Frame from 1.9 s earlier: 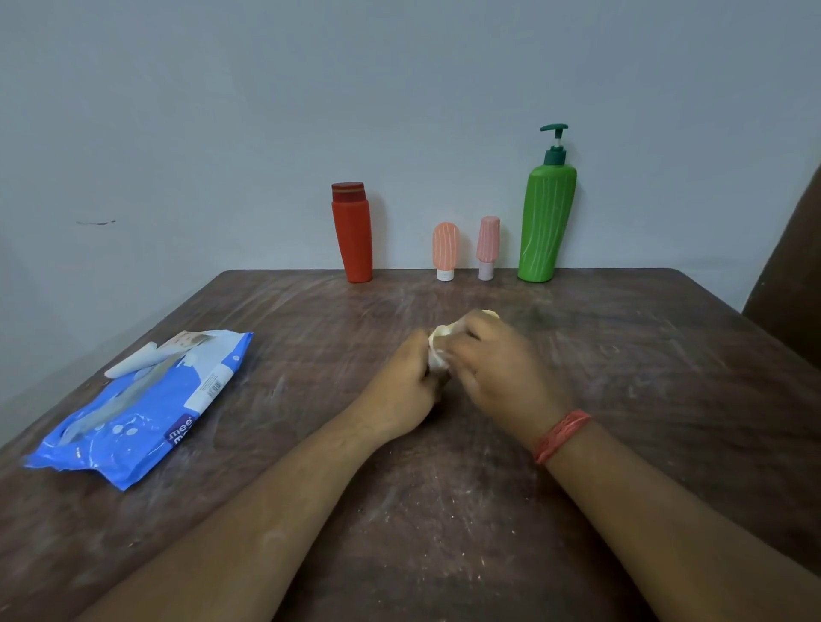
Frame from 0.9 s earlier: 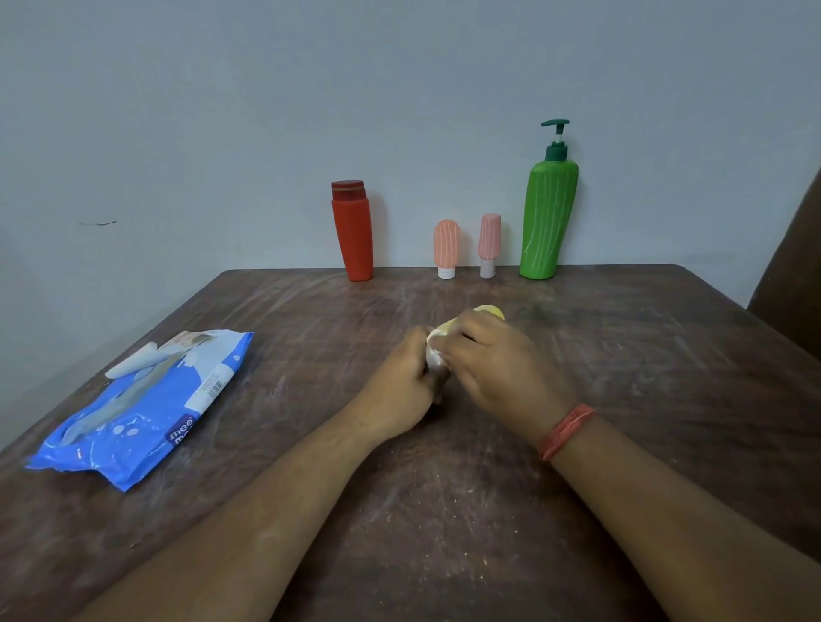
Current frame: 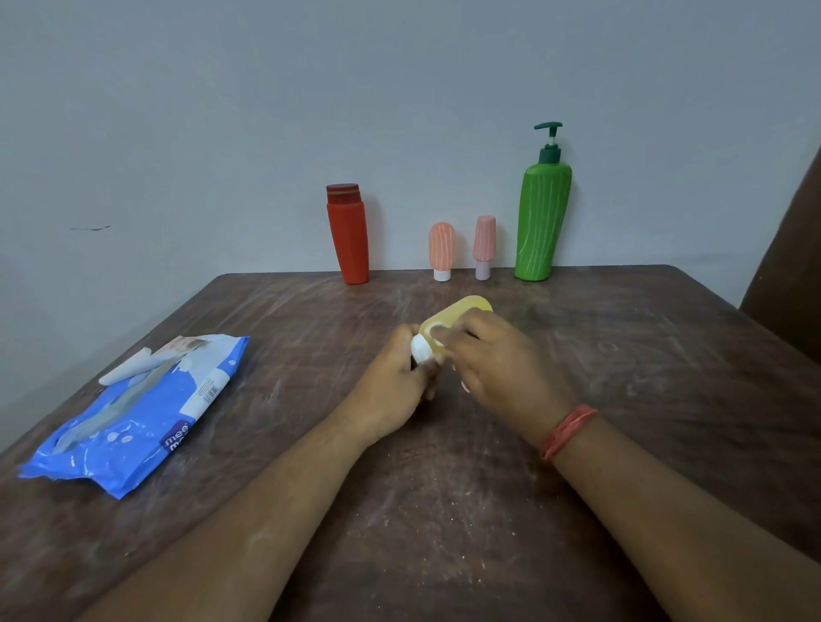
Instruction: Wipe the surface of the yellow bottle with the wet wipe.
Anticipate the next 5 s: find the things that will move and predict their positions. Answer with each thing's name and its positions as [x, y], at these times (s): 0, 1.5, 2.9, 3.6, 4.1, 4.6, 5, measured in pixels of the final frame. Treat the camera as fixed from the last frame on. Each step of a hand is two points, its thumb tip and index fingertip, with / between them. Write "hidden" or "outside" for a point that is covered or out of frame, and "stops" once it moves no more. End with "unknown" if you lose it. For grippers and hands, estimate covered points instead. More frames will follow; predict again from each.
small yellow bottle with white cap: [450, 323] [421, 298] [438, 309] [435, 307] [432, 303] [439, 310] [427, 299]
white wet wipe: [437, 333] [432, 329] [453, 323] [450, 308] [447, 322] [456, 316] [431, 341]
left hand: [441, 350]/[438, 338] [419, 337]/[433, 324] [434, 343]/[448, 332] [430, 344]/[443, 332] [427, 340]/[443, 329] [431, 345]/[447, 336] [423, 337]/[434, 322]
right hand: [459, 354]/[437, 333] [440, 353]/[426, 321] [465, 349]/[446, 301] [468, 356]/[444, 304] [470, 355]/[445, 308] [475, 348]/[455, 292] [459, 364]/[426, 325]

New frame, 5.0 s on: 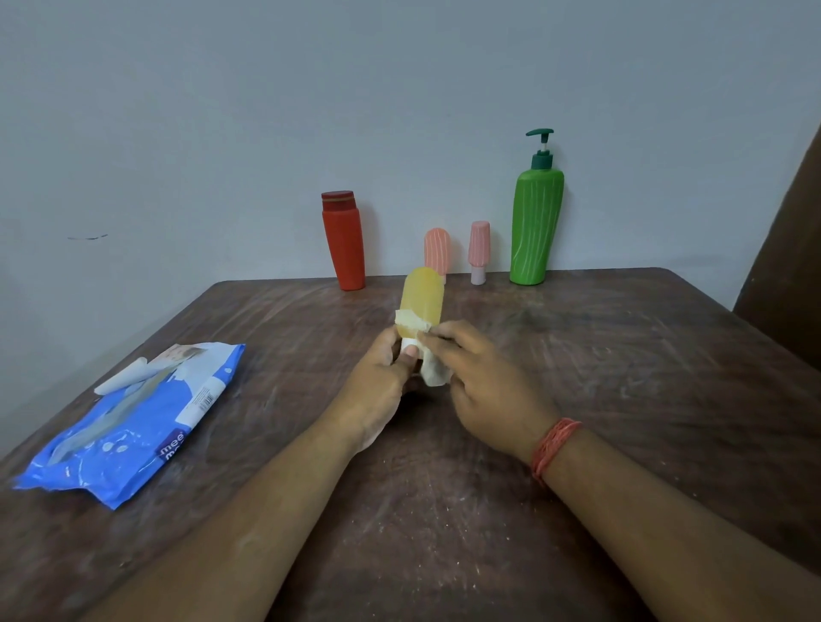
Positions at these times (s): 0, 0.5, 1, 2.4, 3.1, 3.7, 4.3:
small yellow bottle with white cap: [421, 305] [440, 321] [449, 314] [453, 326] [451, 317] [427, 304] [426, 304]
white wet wipe: [425, 346] [456, 302] [429, 331] [477, 321] [471, 350] [439, 360] [450, 362]
left hand: [417, 343]/[429, 327] [430, 355]/[442, 337] [437, 357]/[444, 339] [428, 357]/[450, 356] [427, 353]/[453, 354] [426, 351]/[446, 349] [421, 350]/[447, 346]
right hand: [454, 369]/[420, 330] [479, 362]/[446, 310] [463, 368]/[423, 354] [501, 330]/[481, 312] [470, 340]/[473, 338] [450, 365]/[440, 355] [464, 358]/[452, 349]

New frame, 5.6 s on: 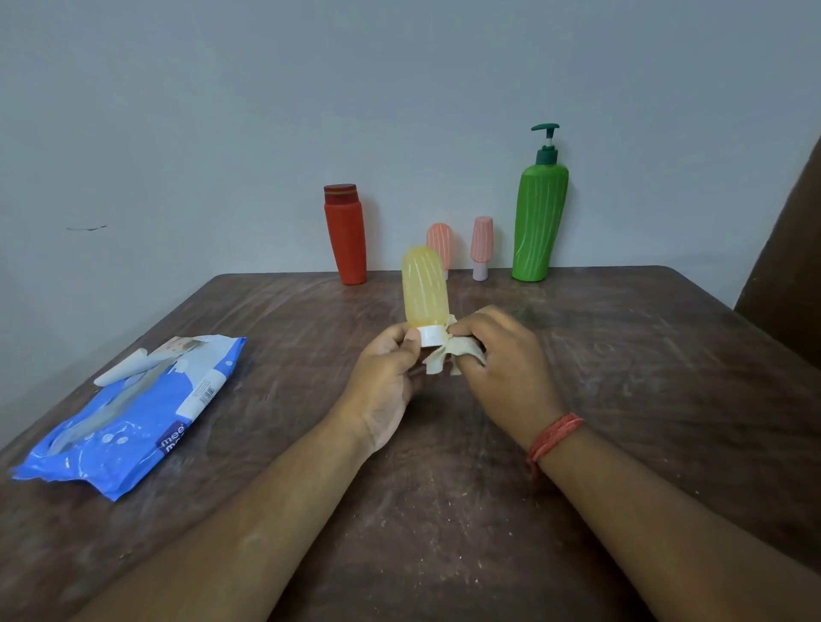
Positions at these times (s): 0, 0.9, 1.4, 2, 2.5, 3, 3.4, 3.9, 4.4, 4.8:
small yellow bottle with white cap: [425, 292] [428, 311] [417, 312] [446, 319] [464, 332] [446, 320] [440, 315] [474, 344] [470, 340] [448, 315]
white wet wipe: [452, 349] [428, 358] [438, 336] [467, 336] [496, 316] [473, 343] [467, 359] [504, 310] [488, 319] [447, 337]
left hand: [414, 334]/[438, 331] [425, 341]/[441, 331] [426, 325]/[445, 328] [456, 357]/[437, 309] [469, 371]/[465, 329] [458, 357]/[444, 316] [450, 352]/[436, 313] [469, 379]/[467, 327] [465, 371]/[458, 357] [452, 357]/[443, 342]
right hand: [461, 350]/[452, 333] [444, 358]/[428, 345] [455, 342]/[448, 328] [478, 344]/[463, 319] [503, 322]/[489, 299] [481, 344]/[472, 329] [464, 347]/[467, 341] [511, 311]/[509, 300] [506, 331]/[485, 306] [456, 360]/[444, 326]

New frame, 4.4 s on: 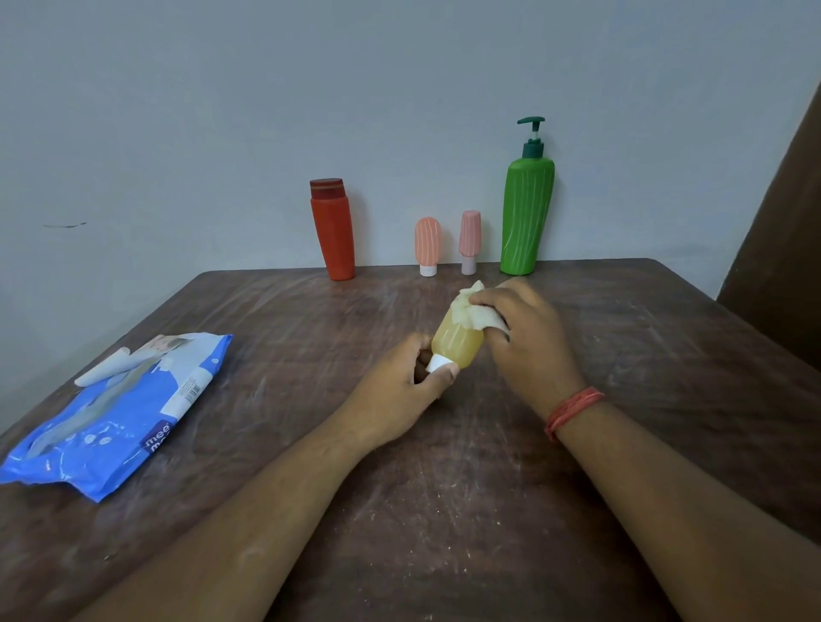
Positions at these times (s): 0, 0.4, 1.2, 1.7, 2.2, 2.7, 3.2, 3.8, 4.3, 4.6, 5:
small yellow bottle with white cap: [458, 333] [436, 309] [457, 341] [463, 338] [466, 332] [454, 328] [436, 338] [450, 307] [445, 297] [446, 298] [452, 320]
white wet wipe: [476, 312] [435, 331] [458, 313] [487, 325] [500, 318] [472, 321] [441, 321] [481, 308] [439, 326] [443, 318] [447, 302]
left hand: [453, 364]/[446, 350] [440, 351]/[431, 336] [447, 362]/[440, 345] [442, 354]/[433, 343] [444, 349]/[434, 340] [446, 344]/[432, 330] [445, 347]/[431, 334] [439, 332]/[428, 337] [433, 328]/[419, 335] [428, 330]/[420, 336] [443, 344]/[431, 344]
right hand: [493, 324]/[473, 299] [444, 353]/[431, 319] [480, 333]/[461, 317] [498, 319]/[487, 314] [507, 311]/[498, 303] [476, 316]/[463, 311] [458, 343]/[444, 325] [487, 307]/[475, 294] [451, 345]/[439, 338] [460, 341]/[447, 333] [476, 326]/[458, 316]

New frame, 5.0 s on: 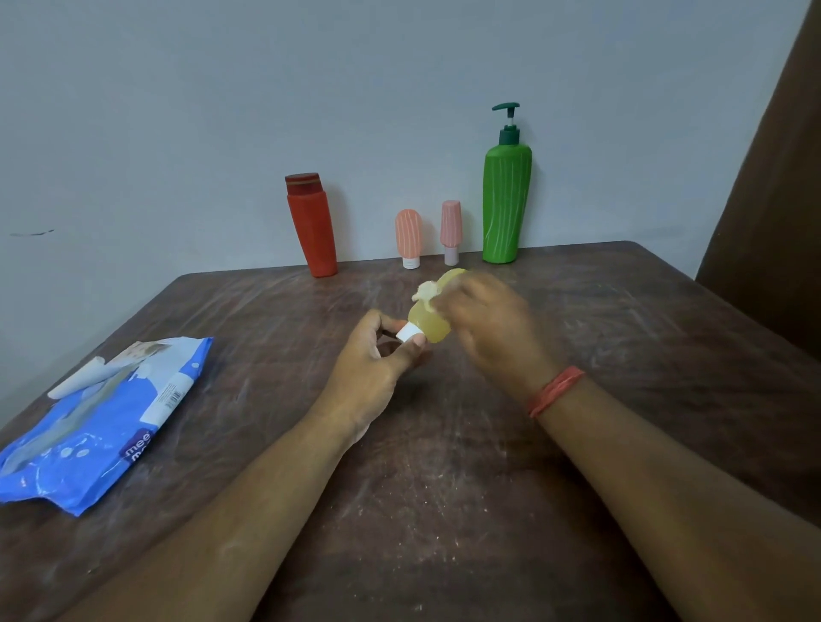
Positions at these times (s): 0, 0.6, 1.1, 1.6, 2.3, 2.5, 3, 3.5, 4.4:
small yellow bottle with white cap: [432, 312] [437, 300] [420, 290] [430, 291] [433, 297] [412, 287] [402, 287] [428, 298] [439, 311]
white wet wipe: [427, 294] [484, 282] [455, 317] [464, 312] [473, 303] [438, 339] [421, 345] [453, 303] [479, 288]
left hand: [425, 336]/[412, 336] [411, 327]/[403, 326] [411, 321]/[400, 331] [419, 328]/[411, 339] [420, 330]/[412, 338] [392, 317]/[398, 331] [387, 315]/[389, 318] [397, 319]/[414, 330] [404, 322]/[420, 336]
right hand: [457, 316]/[439, 307] [485, 284]/[476, 275] [451, 300]/[450, 282] [462, 291]/[451, 285] [470, 285]/[459, 278] [432, 325]/[422, 330] [421, 327]/[420, 325] [454, 303]/[450, 289] [483, 278]/[470, 267]

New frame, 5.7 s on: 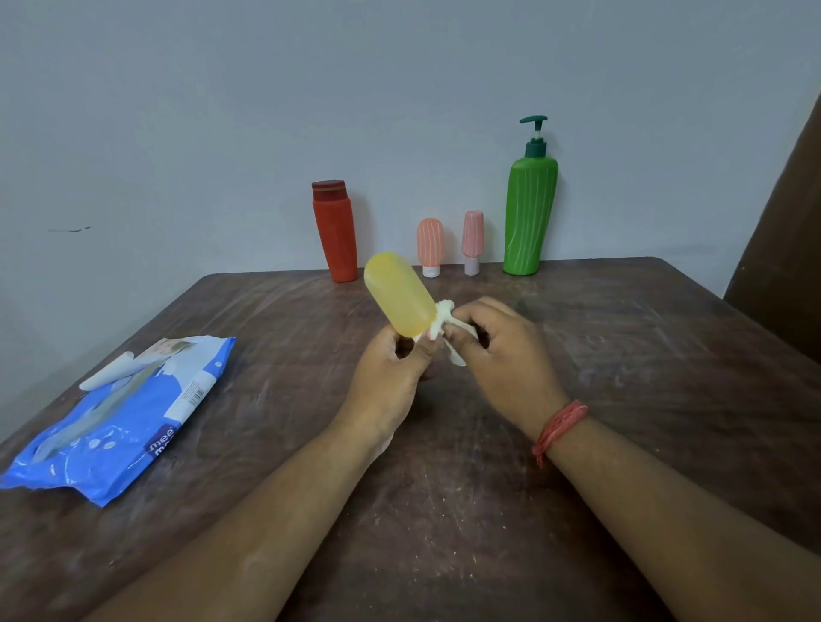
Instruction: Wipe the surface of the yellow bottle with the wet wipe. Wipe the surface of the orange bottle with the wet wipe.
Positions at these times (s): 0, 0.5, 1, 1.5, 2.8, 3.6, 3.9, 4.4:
small yellow bottle with white cap: [402, 298] [429, 300] [410, 304] [391, 300] [413, 242] [410, 235] [407, 228] [407, 228]
white wet wipe: [448, 324] [464, 342] [451, 344] [459, 304] [482, 278] [475, 282] [475, 281] [486, 277]
left hand: [437, 327]/[441, 324] [450, 336]/[454, 332] [444, 335]/[416, 317] [423, 334]/[392, 316] [399, 278]/[371, 255] [400, 270]/[373, 245] [399, 272]/[371, 253] [419, 240]/[427, 209]
right hand: [449, 324]/[448, 331] [469, 332]/[457, 336] [453, 330]/[452, 339] [462, 281]/[458, 292] [491, 266]/[482, 268] [481, 267]/[475, 274] [480, 266]/[475, 272] [494, 262]/[488, 266]

